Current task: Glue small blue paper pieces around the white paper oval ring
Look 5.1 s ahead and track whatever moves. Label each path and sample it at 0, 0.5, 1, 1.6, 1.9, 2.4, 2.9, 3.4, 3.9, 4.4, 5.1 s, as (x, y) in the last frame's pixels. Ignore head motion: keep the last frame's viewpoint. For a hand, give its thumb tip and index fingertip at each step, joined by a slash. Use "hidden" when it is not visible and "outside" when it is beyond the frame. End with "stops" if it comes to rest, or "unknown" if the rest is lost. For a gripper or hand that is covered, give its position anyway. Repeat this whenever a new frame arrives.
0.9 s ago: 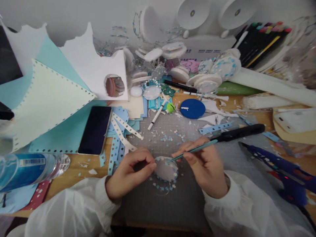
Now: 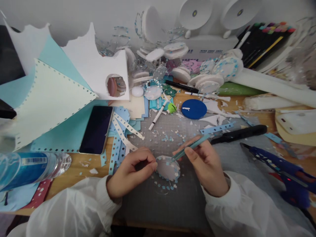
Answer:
white oval ring with blue and white paper decorations: (167, 172) (167, 171) (167, 171) (168, 172) (167, 172) (170, 176) (170, 177) (167, 177) (167, 186) (165, 197) (165, 195)
teal tweezers: (193, 147) (192, 149) (190, 148) (191, 147) (203, 139) (215, 138) (232, 135) (211, 140) (210, 141) (204, 143) (215, 144)
left hand: (157, 163)/(153, 173) (158, 163)/(153, 172) (158, 164)/(153, 173) (157, 164)/(153, 174) (157, 164)/(153, 174) (156, 167)/(152, 176) (155, 169)/(151, 177) (153, 163)/(151, 173) (155, 165)/(153, 173) (158, 178)/(160, 182) (154, 167)/(161, 168)
right hand: (185, 148)/(186, 150) (184, 149)/(186, 150) (183, 148)/(184, 150) (184, 147)/(185, 147) (194, 139)/(196, 138) (197, 136)/(204, 136) (209, 129)/(216, 129) (198, 137)/(202, 140) (197, 137)/(201, 141) (193, 141)/(197, 146) (198, 140)/(201, 145)

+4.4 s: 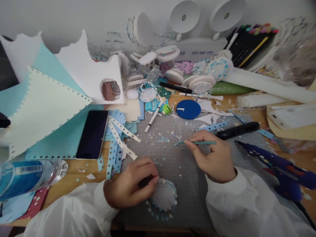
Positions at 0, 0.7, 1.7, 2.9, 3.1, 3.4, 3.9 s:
teal tweezers: (198, 143) (209, 143) (189, 168) (183, 157) (186, 153) (189, 149) (190, 148)
small blue paper piece: hidden hidden (156, 162) (157, 165) (160, 162) (163, 157) (164, 154)
left hand: (155, 180)/(157, 184) (151, 169)/(157, 170) (153, 164)/(156, 166) (155, 167)/(157, 169) (155, 167)/(158, 169) (156, 174)/(157, 175) (156, 181)/(155, 186)
right hand: (188, 141)/(191, 146) (192, 140)/(195, 145) (177, 165)/(180, 168) (177, 157)/(181, 159) (181, 152)/(185, 153) (185, 149)/(188, 151) (185, 147)/(189, 149)

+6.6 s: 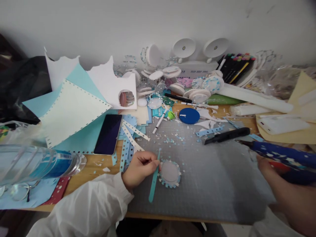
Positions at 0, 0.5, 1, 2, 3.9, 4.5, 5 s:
white oval ring with blue and white paper decorations: (170, 174) (170, 174) (170, 174) (170, 174) (170, 174) (170, 174) (175, 167)
teal tweezers: (155, 178) (154, 178) (155, 178) (155, 179) (155, 179) (205, 151) (197, 144)
blue hot glue gun: hidden (203, 146) (200, 151) (200, 150) (260, 167) stops
small blue paper piece: (160, 149) (162, 150) (163, 153) (163, 154) (161, 150) (169, 152) (178, 155)
left hand: (162, 162)/(157, 172) (161, 162)/(157, 173) (162, 165)/(151, 174) (162, 165)/(154, 175) (161, 161)/(159, 174) (161, 161)/(165, 168) (163, 163)/(162, 169)

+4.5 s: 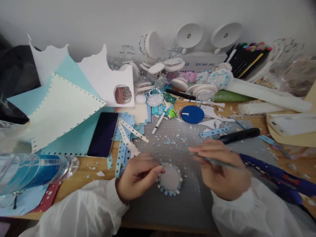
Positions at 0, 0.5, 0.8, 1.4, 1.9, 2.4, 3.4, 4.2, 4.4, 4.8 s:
white oval ring with blue and white paper decorations: (170, 179) (173, 182) (173, 183) (173, 182) (173, 183) (173, 183) (172, 182) (173, 177) (176, 175) (174, 181)
teal tweezers: (215, 161) (203, 150) (199, 153) (196, 154) (195, 154) (194, 154) (193, 155) (190, 154) (191, 153) (198, 147)
small blue paper piece: (170, 158) (180, 161) (179, 168) (179, 169) hidden hidden hidden hidden hidden hidden
left hand: (161, 168)/(165, 176) (163, 170)/(161, 176) (162, 170)/(161, 177) (163, 169)/(162, 177) (163, 171)/(162, 178) (163, 172)/(162, 178) (162, 173)/(162, 179) (165, 172)/(165, 180) (165, 170)/(164, 181) (161, 164)/(155, 180)
right hand: (196, 155)/(194, 158) (197, 150)/(198, 151) (194, 154)/(193, 155) (190, 156)/(190, 156) (189, 154)/(190, 154) (188, 156)/(188, 155) (187, 157)/(187, 156) (187, 153)/(187, 155) (190, 151)/(188, 153) (198, 143)/(196, 145)

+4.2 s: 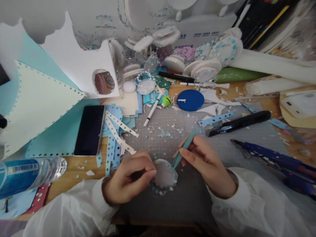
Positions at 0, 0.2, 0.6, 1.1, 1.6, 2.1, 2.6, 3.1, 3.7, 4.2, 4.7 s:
white oval ring with blue and white paper decorations: (164, 176) (167, 174) (165, 181) (163, 185) (162, 172) (160, 182) stops
teal tweezers: (184, 149) (184, 148) (192, 141) (199, 143) (197, 142) (198, 141) (189, 153) (185, 158) (188, 157) (187, 159) (187, 154)
small white paper piece: hidden hidden hidden hidden hidden hidden (154, 154) (153, 161) (155, 161) (155, 164) (159, 164)
left hand: (154, 172)/(155, 181) (154, 170)/(153, 182) (148, 165)/(144, 181) (150, 171)/(143, 185) (154, 167)/(156, 167) (151, 166)/(158, 167) (155, 162)/(157, 155) (155, 162)/(155, 161) (154, 164)/(154, 165) (155, 165)/(156, 165) (157, 166)/(157, 166)
right hand: (180, 149)/(181, 150) (183, 146)/(182, 148) (193, 137)/(191, 138) (184, 141)/(187, 143) (185, 139)/(186, 140) (184, 138)/(189, 141) (181, 154)/(190, 155) (176, 161)/(185, 160) (181, 159)/(191, 157) (177, 161)/(186, 160) (180, 154)/(188, 155)

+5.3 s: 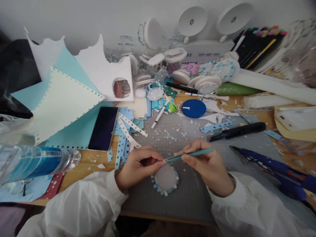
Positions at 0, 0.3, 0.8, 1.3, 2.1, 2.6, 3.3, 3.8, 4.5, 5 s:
teal tweezers: (190, 155) (192, 155) (189, 152) (188, 153) (192, 151) (182, 184) (157, 188) (150, 185) (152, 184) (154, 183)
blue hot glue gun: (277, 171) (277, 171) (277, 171) (277, 171) (277, 171) (277, 171) (277, 171) (277, 171) (224, 137) (201, 148)
small white paper piece: (164, 161) (165, 162) (164, 157) (163, 157) (166, 153) (157, 153) (151, 150) (154, 149) (156, 149) (160, 152)
left hand: (165, 162)/(164, 163) (166, 164)/(165, 164) (164, 163)/(164, 161) (162, 159)/(161, 160) (159, 156)/(160, 161) (157, 161)/(162, 167) (155, 158)/(155, 168) (155, 158)/(154, 169) (159, 155)/(157, 168) (162, 158)/(160, 170)
right hand: (182, 156)/(188, 155) (183, 155)/(190, 155) (184, 152)/(191, 154) (183, 152)/(189, 154) (188, 150)/(194, 150) (179, 176)/(170, 185) unknown

